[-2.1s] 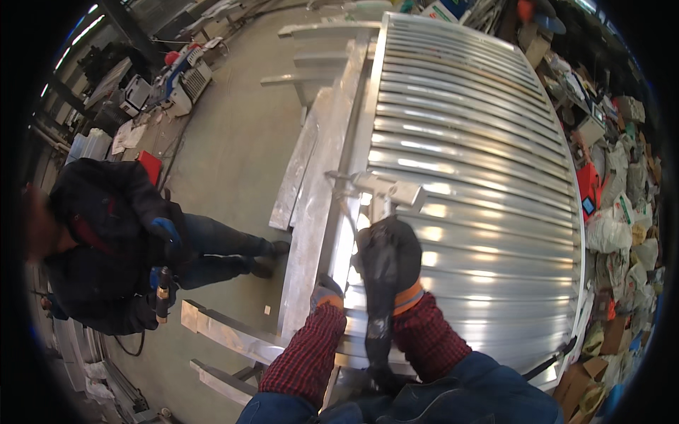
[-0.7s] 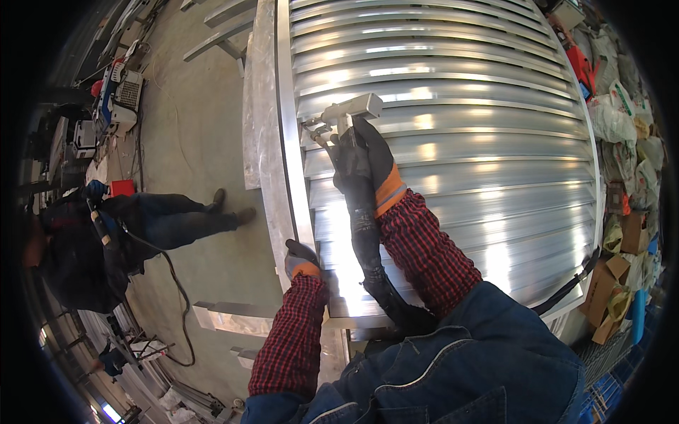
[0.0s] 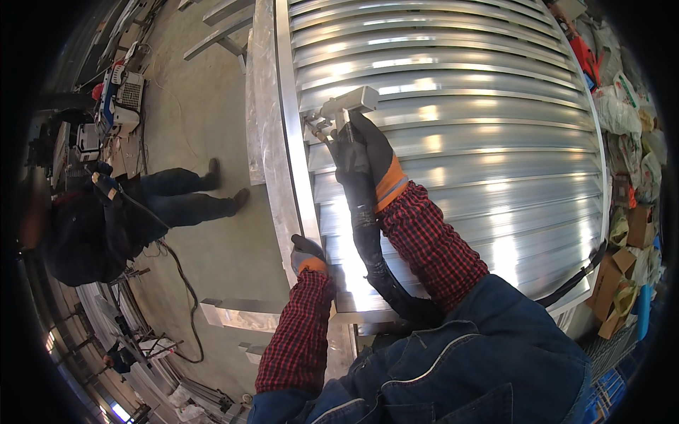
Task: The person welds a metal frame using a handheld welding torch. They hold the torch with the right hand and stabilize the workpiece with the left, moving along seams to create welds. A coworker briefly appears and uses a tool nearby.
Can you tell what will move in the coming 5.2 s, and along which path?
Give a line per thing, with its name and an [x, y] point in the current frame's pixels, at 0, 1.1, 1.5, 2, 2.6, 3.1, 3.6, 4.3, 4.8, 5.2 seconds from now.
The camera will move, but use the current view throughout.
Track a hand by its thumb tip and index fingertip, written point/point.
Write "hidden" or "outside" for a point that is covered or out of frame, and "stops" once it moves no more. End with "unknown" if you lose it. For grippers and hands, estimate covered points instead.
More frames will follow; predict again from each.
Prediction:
silver welding torch with black hose: [343, 119] [345, 120] [347, 124] [349, 127] [351, 129] [355, 133] [356, 145] stops
right hand: [355, 115]/[344, 126] [356, 118]/[346, 127] [362, 122]/[345, 131] [365, 124]/[350, 141] [366, 127]/[354, 146] [373, 132]/[352, 148] [373, 146]/[355, 157] [370, 145]/[352, 159] [369, 143]/[352, 155] [370, 142]/[352, 153]

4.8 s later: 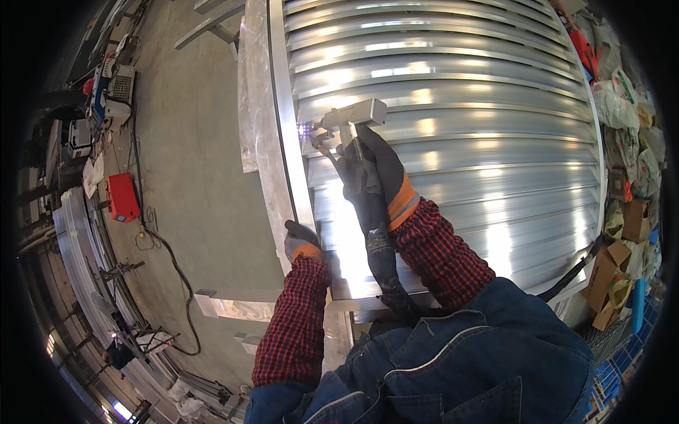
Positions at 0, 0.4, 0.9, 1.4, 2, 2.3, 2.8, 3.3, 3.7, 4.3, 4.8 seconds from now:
silver welding torch with black hose: [348, 129] [349, 129] [350, 132] [351, 136] [352, 137] [352, 141] [353, 147] [343, 130] [336, 132] stops
right hand: [365, 128]/[348, 140] [366, 127]/[347, 138] [367, 131]/[349, 147] [369, 133]/[349, 150] [371, 133]/[346, 152] [371, 138]/[350, 159] [372, 146]/[346, 166] [364, 129]/[342, 142] [353, 130]/[336, 141] stops

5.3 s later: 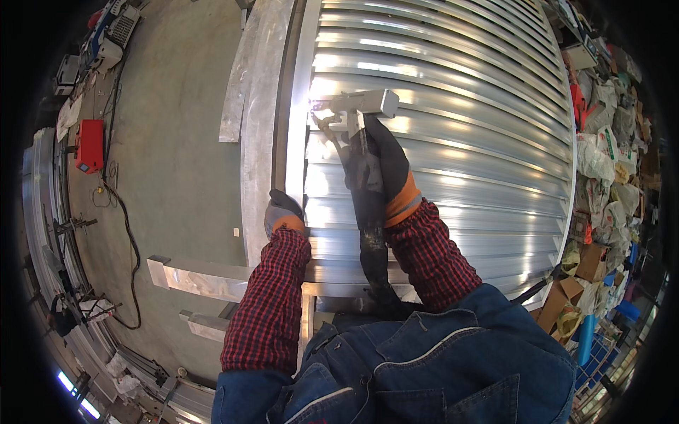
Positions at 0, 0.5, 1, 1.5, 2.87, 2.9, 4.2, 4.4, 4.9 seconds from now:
silver welding torch with black hose: [355, 118] [356, 123] [357, 128] [363, 139] [353, 146] [353, 146] [356, 153] [359, 155] [340, 178]
right hand: [375, 119]/[350, 129] [375, 126]/[351, 135] [375, 131]/[356, 142] [385, 148]/[362, 165] [371, 153]/[354, 162] [371, 153]/[354, 161] [377, 157]/[353, 166] [376, 160]/[353, 169] [339, 222]/[335, 201]

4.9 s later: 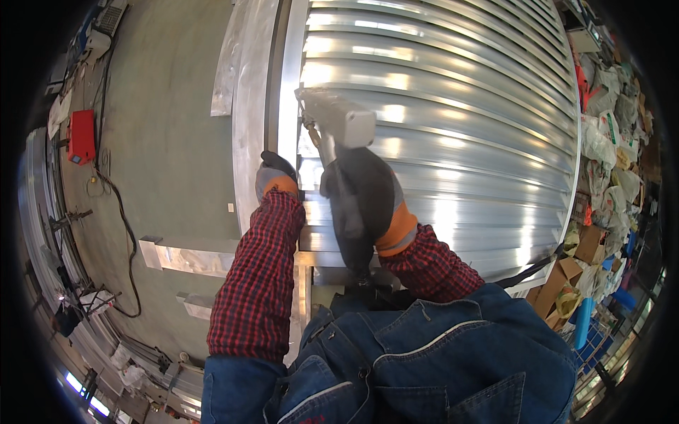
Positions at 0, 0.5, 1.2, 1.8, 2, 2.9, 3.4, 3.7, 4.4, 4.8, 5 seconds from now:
silver welding torch with black hose: [334, 132] [316, 269] [296, 385] [331, 355] [340, 340] [357, 316] [359, 315] [351, 332] [323, 339] [318, 353] [316, 355]
left hand: [269, 155]/[277, 172] [267, 182]/[263, 178] [331, 337]/[330, 321] [364, 354]/[364, 339] [375, 331]/[370, 316] [392, 309]/[390, 299] [394, 309]/[394, 300] [366, 319]/[362, 312] [306, 346]/[307, 336] [291, 362]/[300, 356] [289, 364]/[298, 358]
right hand: [333, 181]/[328, 159] [312, 311]/[314, 272] [320, 395]/[307, 376] [334, 377]/[327, 367] [345, 365]/[333, 355] [357, 341]/[349, 333] [359, 339]/[350, 332] [360, 340]/[351, 332] [332, 348]/[332, 338] [326, 348]/[328, 348] [325, 348]/[329, 352]

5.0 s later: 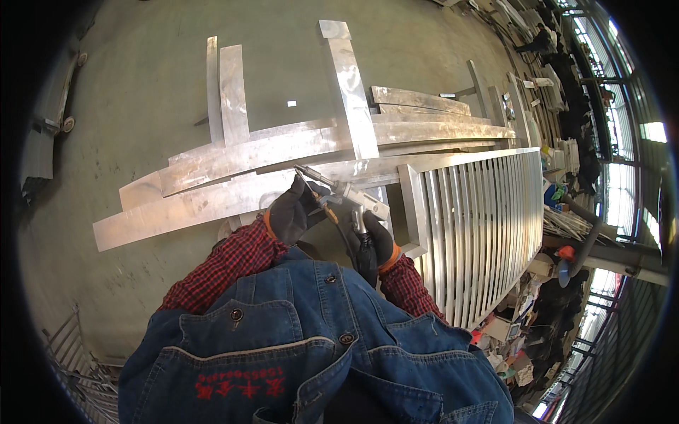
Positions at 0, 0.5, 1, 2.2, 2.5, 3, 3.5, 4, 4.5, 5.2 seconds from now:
silver welding torch with black hose: [359, 206] [368, 208] [360, 208] [423, 228] [426, 212] [424, 203] [368, 81] outside hidden [484, 229]
left hand: [295, 177]/[316, 187] [305, 169]/[326, 182] [350, 256]/[364, 250] [392, 296]/[404, 285] [394, 269]/[404, 263] [409, 216]/[414, 230] [392, 43]/[397, 79] outside outside [390, 191]/[429, 142]
right hand: [368, 213]/[349, 220] [362, 217]/[353, 208] [354, 245]/[359, 218] [396, 344]/[404, 358] [399, 384]/[398, 367] outside outside [446, 326]/[445, 316] [331, 266]/[325, 269] [462, 206]/[440, 199]

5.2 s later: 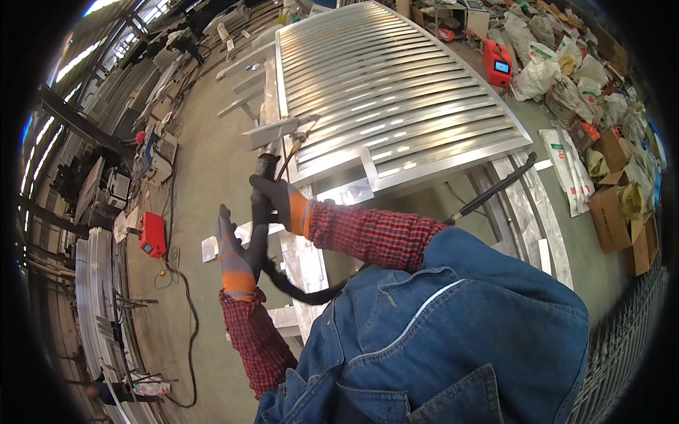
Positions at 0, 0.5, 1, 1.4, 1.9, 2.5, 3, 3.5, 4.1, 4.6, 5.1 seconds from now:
silver welding torch with black hose: [272, 146] [280, 102] [304, 94] [302, 99] [301, 102] [299, 104] [294, 103] stops
left hand: [263, 230]/[228, 209] [280, 195]/[299, 191] [311, 147]/[314, 155] [313, 146]/[313, 147] [310, 139]/[309, 147] [308, 143]/[309, 154] [296, 138]/[307, 144] [301, 133]/[310, 139] [308, 133]/[313, 138] stops
right hand: [254, 180]/[255, 196] [275, 117]/[271, 129] [305, 108]/[302, 114] [307, 104]/[301, 110] [308, 104]/[301, 111] [304, 105]/[298, 115] [296, 104]/[294, 117] [298, 104]/[295, 115] [302, 104]/[295, 115] [301, 103]/[294, 113] [297, 100]/[293, 110]

